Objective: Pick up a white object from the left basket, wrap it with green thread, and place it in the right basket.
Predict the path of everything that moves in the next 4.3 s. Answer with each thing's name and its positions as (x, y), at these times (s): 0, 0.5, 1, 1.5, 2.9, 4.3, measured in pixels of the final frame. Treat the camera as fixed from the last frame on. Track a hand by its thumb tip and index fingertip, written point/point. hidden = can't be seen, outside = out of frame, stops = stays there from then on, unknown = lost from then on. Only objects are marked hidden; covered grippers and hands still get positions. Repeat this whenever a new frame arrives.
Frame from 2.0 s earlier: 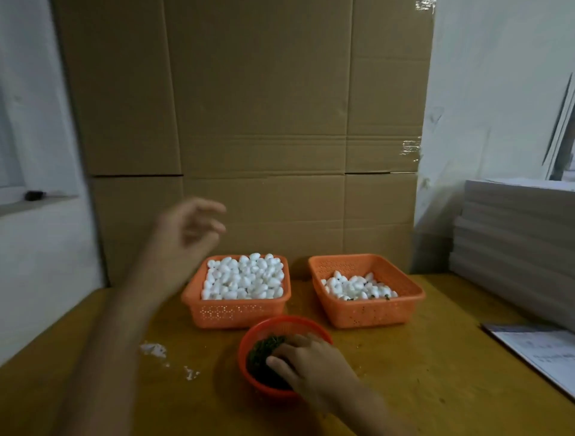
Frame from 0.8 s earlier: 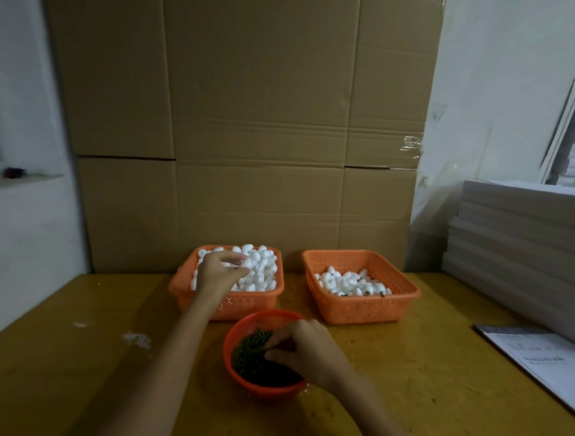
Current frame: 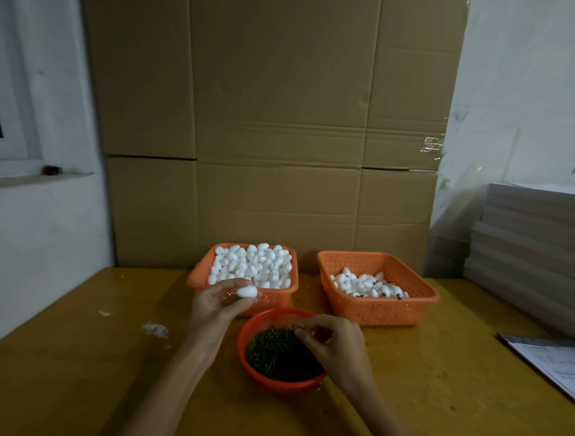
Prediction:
white foam egg: (247, 291) (254, 297) (259, 304) (260, 309) (267, 308) (278, 316)
left hand: (257, 302)/(251, 284) (261, 308)/(252, 290) (261, 316)/(259, 299) (262, 322)/(266, 304) (273, 312)/(269, 292) (282, 323)/(280, 304)

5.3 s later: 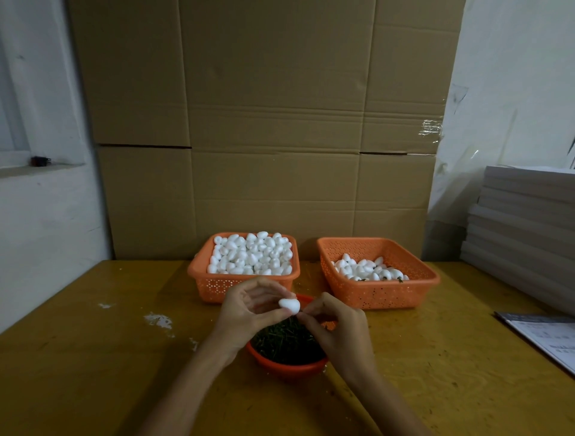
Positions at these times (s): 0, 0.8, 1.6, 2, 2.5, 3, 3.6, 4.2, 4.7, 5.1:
white foam egg: (289, 306) (293, 307) (356, 244) hidden hidden hidden hidden hidden hidden hidden
white foam egg: hidden hidden hidden hidden hidden hidden (276, 260) (282, 277) (289, 281) (287, 284)
short green stem: (299, 313) (302, 316) (361, 254) hidden hidden hidden hidden hidden hidden hidden
left hand: (295, 310)/(287, 290) (296, 310)/(290, 295) (304, 317)/(300, 330) (298, 318)/(292, 338) (266, 259)/(272, 248) (270, 260)/(264, 265) (276, 254)/(276, 250) (281, 280)/(281, 266) (292, 288)/(289, 271) (289, 296)/(285, 280)
right hand: (299, 317)/(304, 314) (298, 321)/(308, 321) (371, 257)/(367, 255) (295, 325)/(295, 334) (300, 346)/(292, 343) (297, 336)/(293, 336) (296, 318)/(297, 316) (300, 326)/(295, 314) (301, 327)/(294, 312) (299, 326)/(291, 317)

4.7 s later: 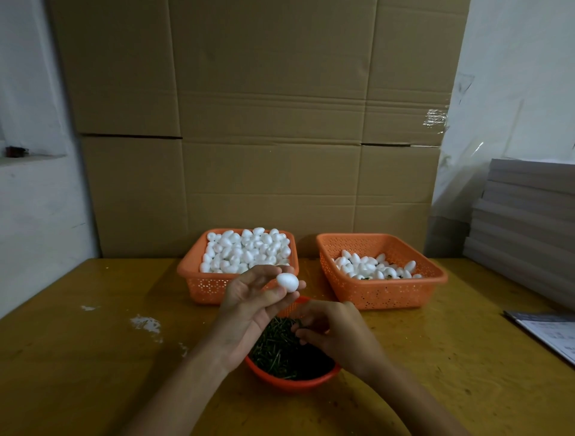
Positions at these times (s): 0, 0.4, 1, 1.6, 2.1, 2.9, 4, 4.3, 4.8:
white foam egg: (287, 281) (285, 284) (285, 289) (284, 285) (282, 281) (277, 276) (281, 280) stops
short green stem: hidden hidden hidden (299, 322) (302, 319) (302, 318) (303, 295) (302, 296) (301, 291)
left hand: (291, 289)/(287, 270) (287, 298)/(283, 280) (291, 302)/(287, 275) (293, 297)/(287, 278) (287, 284)/(287, 268) (276, 279)/(277, 261) (279, 282)/(280, 266) (281, 282)/(280, 267) (279, 286)/(282, 272)
right hand: (300, 330)/(293, 314) (298, 330)/(290, 320) (298, 329)/(290, 319) (296, 325)/(289, 299) (295, 326)/(303, 304) (296, 324)/(306, 311) (309, 298)/(296, 283) (308, 301)/(308, 293) (314, 298)/(311, 289)

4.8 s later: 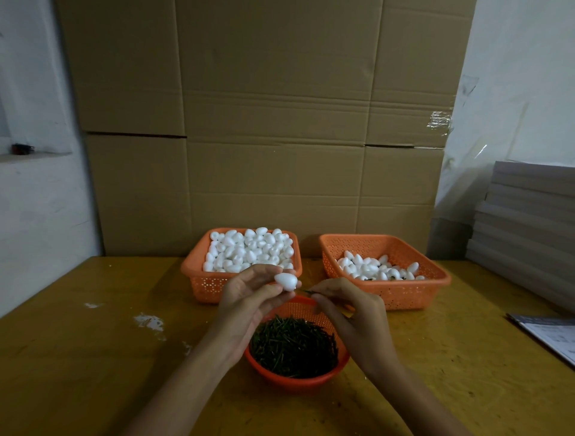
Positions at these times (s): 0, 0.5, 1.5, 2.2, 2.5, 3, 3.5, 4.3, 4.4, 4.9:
white foam egg: (287, 281) (294, 287) (302, 290) (379, 253) (421, 239) hidden hidden hidden hidden hidden
white foam egg: hidden hidden hidden hidden hidden hidden hidden (244, 256) (241, 250) (276, 270)
short green stem: (305, 291) (308, 294) (312, 299) (381, 264) hidden hidden hidden hidden hidden hidden
left hand: (284, 286)/(286, 271) (291, 290)/(293, 276) (302, 295)/(299, 265) (292, 288)/(291, 260) (287, 287)/(289, 271) (269, 284)/(271, 280) (272, 264)/(258, 279) (242, 255)/(229, 255) (249, 257)/(235, 245) (282, 275)/(276, 266)
right hand: (318, 298)/(315, 289) (316, 299)/(320, 294) (311, 301)/(324, 284) (375, 266)/(386, 257) (427, 255)/(436, 248) (363, 274)/(361, 274) (287, 354)/(295, 355) (298, 362)/(293, 359) (297, 356)/(293, 353) (311, 332)/(303, 323)

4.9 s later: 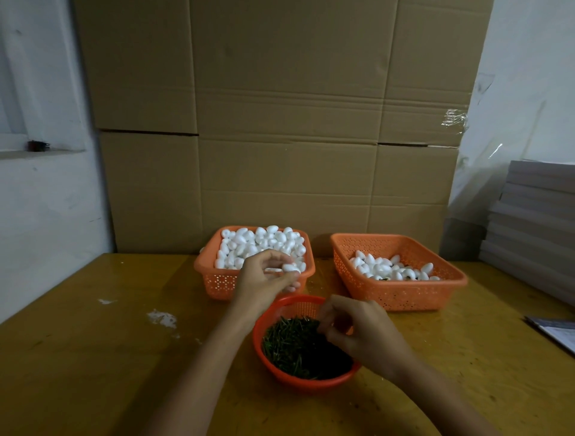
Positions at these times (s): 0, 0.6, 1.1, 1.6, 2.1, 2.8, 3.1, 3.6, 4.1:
white foam egg: (290, 269) (296, 287) (292, 286) (295, 289) (291, 290) (294, 298) (293, 300) (293, 293) (291, 286)
short green stem: hidden (315, 314) (308, 302) (309, 295) (307, 295) (309, 296) (309, 298) (309, 299) (306, 293)
left hand: (296, 274)/(291, 264) (301, 293)/(298, 276) (298, 291)/(293, 279) (299, 292)/(296, 282) (295, 299)/(292, 281) (297, 307)/(297, 291) (298, 308)/(302, 293) (302, 302)/(302, 285) (298, 282)/(288, 281)
right hand: (327, 332)/(319, 322) (321, 315)/(315, 308) (315, 304)/(318, 304) (318, 302)/(314, 291) (316, 301)/(313, 295) stops

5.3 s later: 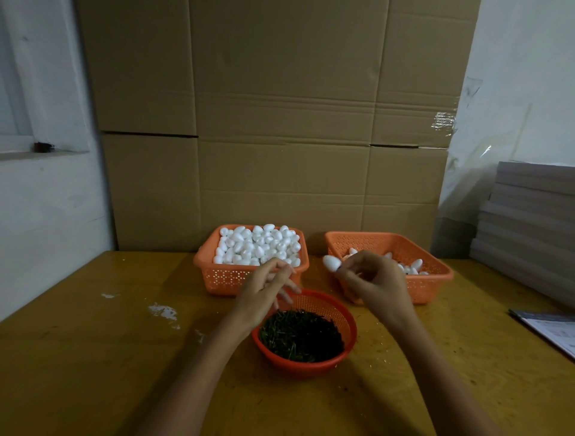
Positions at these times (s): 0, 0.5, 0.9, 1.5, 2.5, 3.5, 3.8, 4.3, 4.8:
left hand: (291, 263)/(295, 274) (295, 275)/(296, 283) (287, 265)/(284, 257) (297, 259)/(291, 261) (290, 270)/(285, 250) (282, 277)/(284, 262) (289, 281)/(289, 266) (296, 279)/(290, 266) (284, 269)/(287, 257)
right hand: (341, 271)/(342, 270) (318, 289)/(310, 287) (279, 345)/(277, 331) (279, 346)/(278, 335) (285, 337)/(285, 333) (298, 306)/(301, 303) (297, 306)/(302, 304) (295, 308)/(300, 306) (293, 310)/(299, 308)

